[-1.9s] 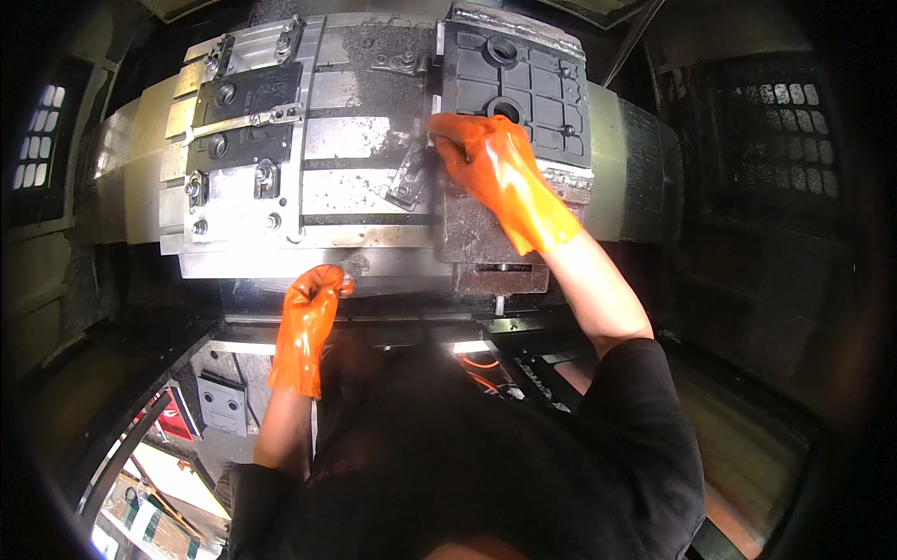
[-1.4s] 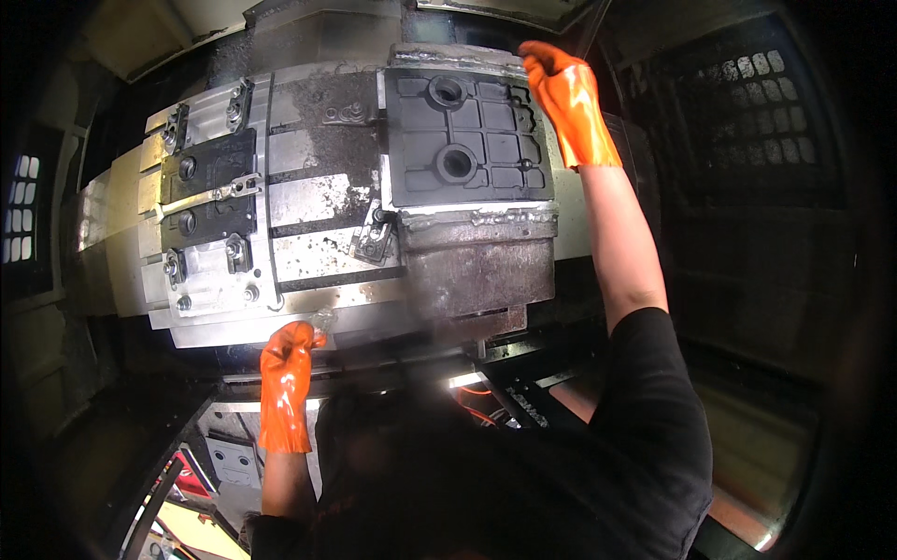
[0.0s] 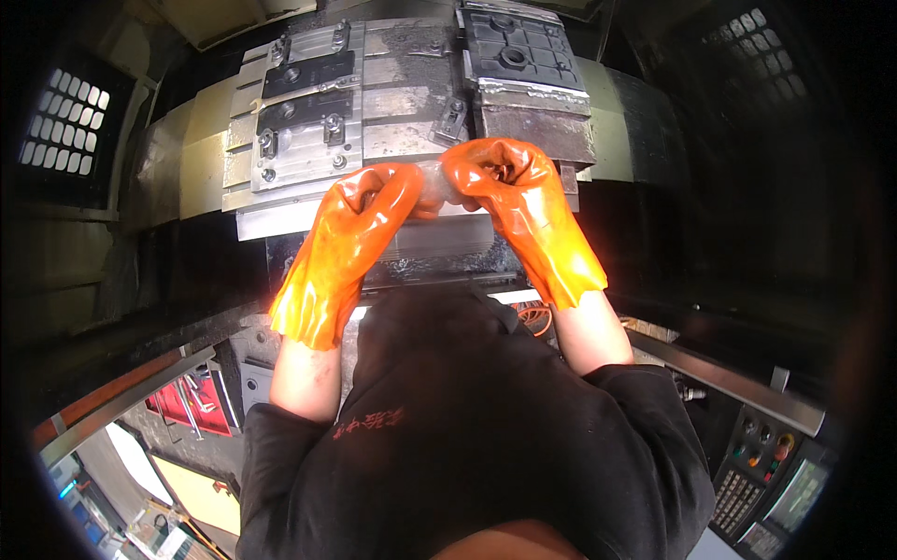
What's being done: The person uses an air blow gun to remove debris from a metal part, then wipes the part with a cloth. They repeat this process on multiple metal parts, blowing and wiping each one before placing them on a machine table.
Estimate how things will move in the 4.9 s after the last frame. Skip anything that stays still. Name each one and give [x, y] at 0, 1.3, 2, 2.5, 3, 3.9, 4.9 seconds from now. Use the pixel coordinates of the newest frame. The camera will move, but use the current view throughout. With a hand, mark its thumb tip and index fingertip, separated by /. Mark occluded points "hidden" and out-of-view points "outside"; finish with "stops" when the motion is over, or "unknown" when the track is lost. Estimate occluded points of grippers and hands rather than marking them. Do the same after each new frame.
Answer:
clear plastic film: [433, 183] [358, 240] [384, 182] [402, 150] [397, 196] [375, 185] [383, 172]
left hand: [412, 171]/[426, 185] [339, 238]/[344, 246] [363, 183]/[364, 188] [378, 140]/[390, 160] [365, 188]/[385, 197] [356, 182]/[365, 178] [367, 182]/[370, 180]
right hand: [456, 171]/[450, 169] [515, 12]/[506, 4] [451, 17]/[448, 6] [424, 133]/[419, 136] [407, 216]/[398, 165] [406, 173]/[398, 174] [398, 160]/[385, 149]

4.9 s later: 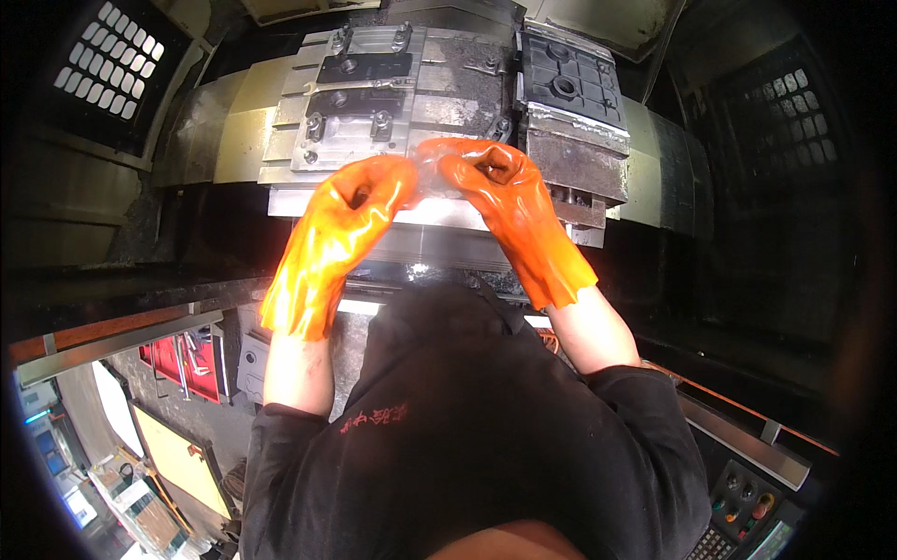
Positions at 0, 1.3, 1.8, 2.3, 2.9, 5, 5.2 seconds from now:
clear plastic film: [428, 172] [432, 197] [443, 203] [442, 178] [440, 162] [441, 163] [447, 169]
left hand: [411, 179]/[413, 178] [413, 185]/[431, 183] [412, 176]/[422, 207] [435, 198]/[422, 170] [422, 156]/[422, 144] [419, 153]/[434, 151] [415, 151]/[430, 151]
right hand: [443, 164]/[432, 151] [448, 207]/[448, 163] [459, 186]/[455, 154] [461, 150]/[462, 167] [451, 153]/[449, 155] [491, 163]/[459, 158] [492, 174]/[461, 166]

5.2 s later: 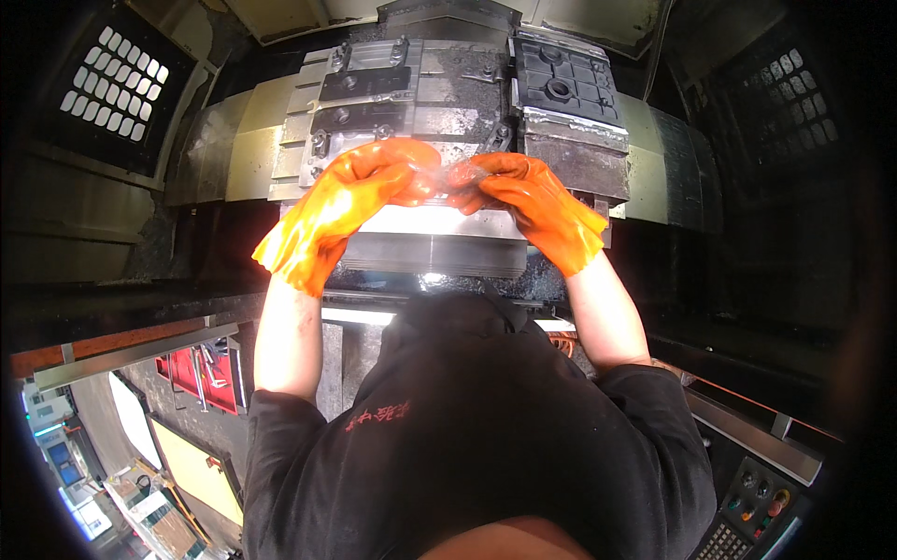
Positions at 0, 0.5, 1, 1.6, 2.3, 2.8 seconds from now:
clear plastic film: [443, 179] [447, 170] [467, 164] [493, 124] [583, 90] [621, 75]
left hand: [410, 163]/[426, 163] [392, 154]/[418, 156] [417, 116]/[439, 129] [470, 117]/[475, 123] [564, 74]/[566, 76] [608, 63]/[609, 61]
right hand: [487, 182]/[458, 175] [520, 193]/[492, 194] [478, 142]/[459, 142] [532, 109]/[508, 108] [601, 94]/[590, 94] [648, 76]/[600, 74]

